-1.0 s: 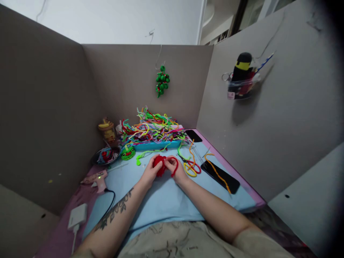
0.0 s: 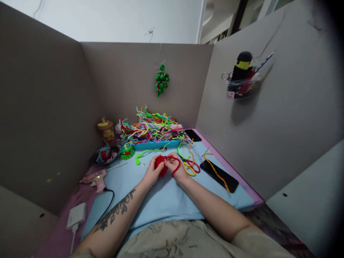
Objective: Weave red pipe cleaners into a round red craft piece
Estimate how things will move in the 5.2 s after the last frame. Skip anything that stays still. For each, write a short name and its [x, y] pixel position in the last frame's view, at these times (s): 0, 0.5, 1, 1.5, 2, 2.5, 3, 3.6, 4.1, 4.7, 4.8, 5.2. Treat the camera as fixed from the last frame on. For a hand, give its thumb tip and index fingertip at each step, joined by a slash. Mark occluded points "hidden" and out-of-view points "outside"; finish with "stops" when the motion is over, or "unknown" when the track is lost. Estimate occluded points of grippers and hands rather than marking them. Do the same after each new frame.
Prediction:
left hand: [163, 162]/[161, 156] [157, 157]/[155, 156] [159, 162]/[159, 165] [163, 166]/[164, 163] [163, 165]/[163, 165] [157, 162]/[156, 165] [161, 162]/[160, 164] [161, 164]/[159, 165] [151, 157]/[151, 158] [152, 160]/[150, 151] [157, 163]/[159, 158] [160, 166]/[162, 163]
right hand: [164, 161]/[168, 158] [160, 165]/[158, 164] [166, 165]/[164, 165] [167, 162]/[165, 161] [167, 163]/[165, 164] [166, 166]/[164, 168] [163, 167]/[161, 166] [161, 168]/[161, 169] [161, 171]/[160, 160] [164, 166]/[162, 165] stops

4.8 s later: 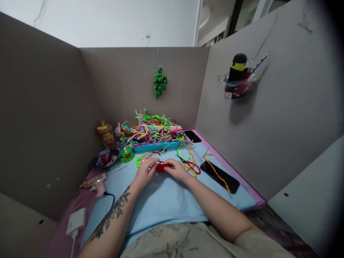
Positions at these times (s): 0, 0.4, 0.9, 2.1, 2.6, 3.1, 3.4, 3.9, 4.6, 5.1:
left hand: [157, 165]/[158, 160] [160, 168]/[162, 166] [156, 163]/[157, 163] [158, 163]/[160, 165] [155, 159]/[160, 160] [157, 161]/[156, 166] [160, 166]/[160, 169] [154, 161]/[152, 169] [153, 163]/[153, 158] [158, 169]/[159, 166]
right hand: [165, 168]/[162, 167] [164, 167]/[162, 166] [165, 165]/[164, 157] [169, 161]/[168, 157] [169, 159]/[170, 161] [167, 161]/[167, 161] [163, 167]/[161, 167] [169, 159]/[169, 163] [169, 161]/[169, 163] [168, 162]/[166, 155]

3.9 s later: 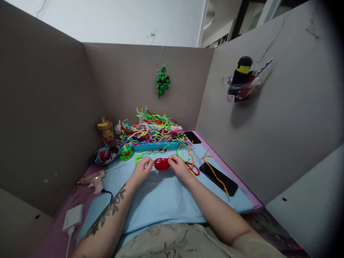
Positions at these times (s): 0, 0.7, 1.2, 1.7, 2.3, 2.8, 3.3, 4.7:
red woven pipe cleaner piece: [162, 164] [161, 165] [161, 166] [160, 169] [161, 171] [159, 173] [158, 166] [160, 173]
left hand: [153, 161]/[151, 168] [152, 162]/[152, 158] [157, 168]/[159, 165] [156, 171]/[159, 167] [155, 172]/[160, 168] [156, 176]/[157, 177] [151, 165]/[151, 165] [156, 174]/[165, 164]
right hand: [168, 159]/[169, 163] [168, 161]/[169, 163] [167, 162]/[165, 155] [164, 164]/[165, 166] [163, 169]/[166, 171] [163, 173]/[164, 176] [165, 167]/[162, 159] [168, 161]/[167, 161]

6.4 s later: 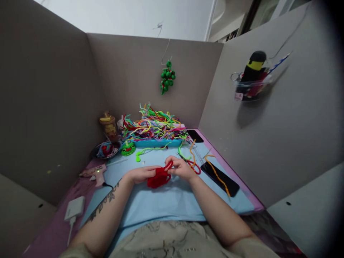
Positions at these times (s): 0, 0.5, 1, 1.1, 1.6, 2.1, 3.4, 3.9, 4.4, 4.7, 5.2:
red woven pipe cleaner piece: [159, 178] [158, 174] [160, 175] [160, 175] [158, 170] [160, 166] [160, 166] [161, 166] [160, 163] [161, 162] [170, 153]
left hand: [156, 172]/[166, 173] [155, 169]/[165, 168] [154, 170]/[166, 170] [154, 171]/[167, 169] [154, 169]/[165, 164] [161, 165]/[163, 159] [156, 161]/[155, 158] [157, 163]/[160, 163] [154, 158]/[154, 161] [158, 162]/[159, 164] [164, 168]/[165, 170]
right hand: [167, 172]/[166, 171] [170, 162]/[169, 162] [170, 161]/[169, 163] [170, 161]/[168, 162] [167, 165]/[166, 163] [167, 159]/[167, 158] [167, 158]/[168, 157] [167, 159]/[169, 158] [168, 159]/[168, 158] [163, 159]/[161, 164] [172, 153]/[173, 152]

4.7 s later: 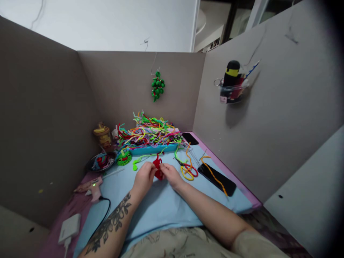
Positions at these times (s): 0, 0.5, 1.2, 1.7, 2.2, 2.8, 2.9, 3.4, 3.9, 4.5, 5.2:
red woven pipe cleaner piece: [158, 169] [167, 159] [164, 163] [156, 168] [157, 169] [157, 170] [158, 170] [154, 167] [158, 171] stops
left hand: [155, 169]/[156, 171] [161, 175]/[163, 177] [162, 177]/[160, 163] [162, 175]/[154, 157] [164, 178]/[157, 160] [164, 178]/[158, 159] [165, 179]/[159, 160] [161, 175]/[154, 158] [164, 181]/[160, 160] [163, 176]/[154, 157] [152, 168]/[153, 168]
right hand: [160, 166]/[158, 171] [168, 159]/[169, 158] [168, 163]/[165, 159] [162, 170]/[161, 158] [162, 170]/[163, 159] [162, 170]/[163, 161] [162, 170]/[163, 161] [161, 171]/[161, 168] [163, 166]/[162, 160] [161, 167]/[161, 168] [164, 171]/[164, 172]

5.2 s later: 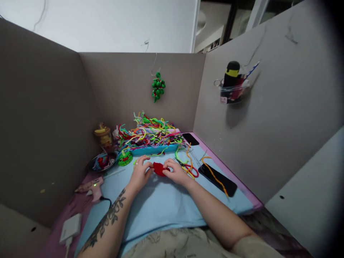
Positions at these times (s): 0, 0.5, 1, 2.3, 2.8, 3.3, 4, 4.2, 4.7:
left hand: [153, 168]/[153, 168] [154, 169]/[153, 172] [156, 172]/[159, 170] [159, 177]/[159, 179] [154, 171]/[154, 173] stops
right hand: [164, 171]/[164, 172] [165, 175]/[164, 176] [165, 179]/[167, 179] [166, 169]/[166, 169] [164, 175]/[161, 163] [163, 175]/[162, 167] [168, 166]/[168, 158] [169, 166]/[168, 159] [162, 177]/[163, 162]

